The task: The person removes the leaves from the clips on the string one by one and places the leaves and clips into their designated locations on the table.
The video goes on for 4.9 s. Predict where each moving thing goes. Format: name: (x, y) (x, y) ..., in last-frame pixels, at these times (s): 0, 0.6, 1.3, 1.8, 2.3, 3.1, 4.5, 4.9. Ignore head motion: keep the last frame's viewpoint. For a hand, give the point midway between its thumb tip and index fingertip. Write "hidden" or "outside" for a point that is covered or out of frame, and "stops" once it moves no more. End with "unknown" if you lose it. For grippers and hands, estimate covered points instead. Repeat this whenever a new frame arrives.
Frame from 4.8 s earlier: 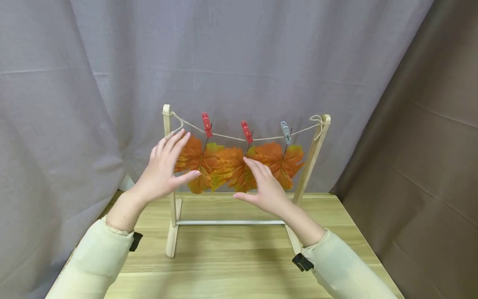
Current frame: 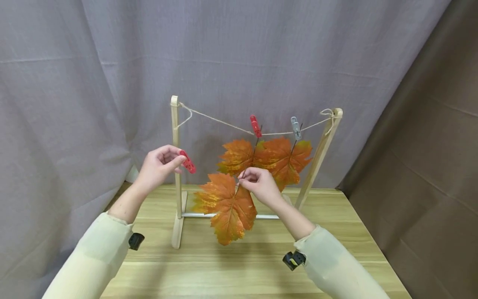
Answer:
red clothespin: (188, 162) (181, 180) (172, 191) (167, 201) (164, 217) (159, 237) (158, 244) (158, 246)
orange maple leaf: (228, 206) (255, 208) (285, 214) (301, 217) (318, 221) (322, 244) (313, 261) (313, 261)
left hand: (194, 158) (188, 174) (177, 189) (171, 200) (169, 218) (164, 240) (163, 245) (164, 232)
right hand: (247, 181) (276, 177) (309, 187) (326, 195) (346, 201) (346, 227) (343, 244) (340, 226)

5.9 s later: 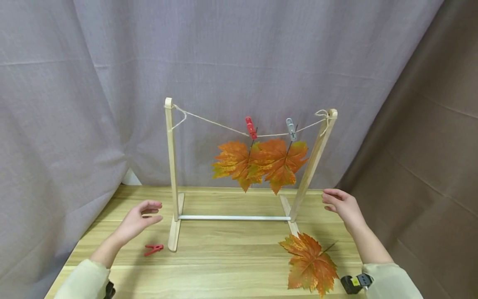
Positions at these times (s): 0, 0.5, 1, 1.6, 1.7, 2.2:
left hand: (171, 209) (175, 200) (182, 191) (196, 174) (199, 170) (218, 148)
right hand: (329, 192) (317, 181) (309, 171) (299, 162) (297, 160) (287, 153)

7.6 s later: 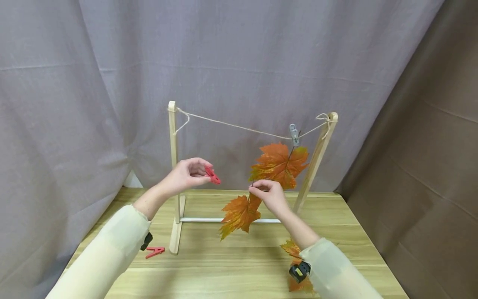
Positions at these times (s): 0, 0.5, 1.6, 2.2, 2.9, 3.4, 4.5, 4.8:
red clothespin: (213, 175) (202, 182) (167, 200) (159, 211) (157, 226) (158, 231) (158, 237) (158, 237)
orange maple leaf: (241, 213) (252, 209) (289, 230) (311, 244) (316, 258) (314, 262) stops
left hand: (220, 174) (208, 182) (171, 197) (165, 209) (163, 225) (163, 230) (160, 213) (166, 205)
right hand: (258, 188) (268, 187) (310, 198) (335, 214) (336, 229) (334, 238) (345, 224) (342, 210)

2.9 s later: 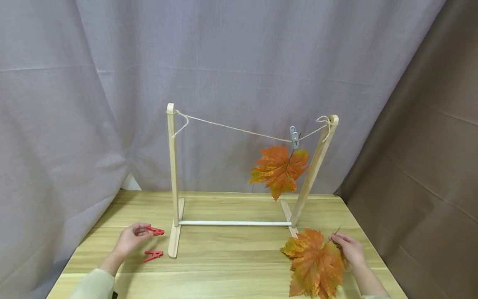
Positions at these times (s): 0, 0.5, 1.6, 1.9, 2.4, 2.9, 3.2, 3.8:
red clothespin: (155, 231) (155, 236) (155, 242) stops
left hand: (161, 230) (161, 235) (158, 217) (164, 209) (183, 193) (207, 172) (217, 163) (245, 140)
right hand: (337, 233) (335, 242) (346, 228) (344, 213) (340, 197) (330, 183) (327, 177) (318, 168)

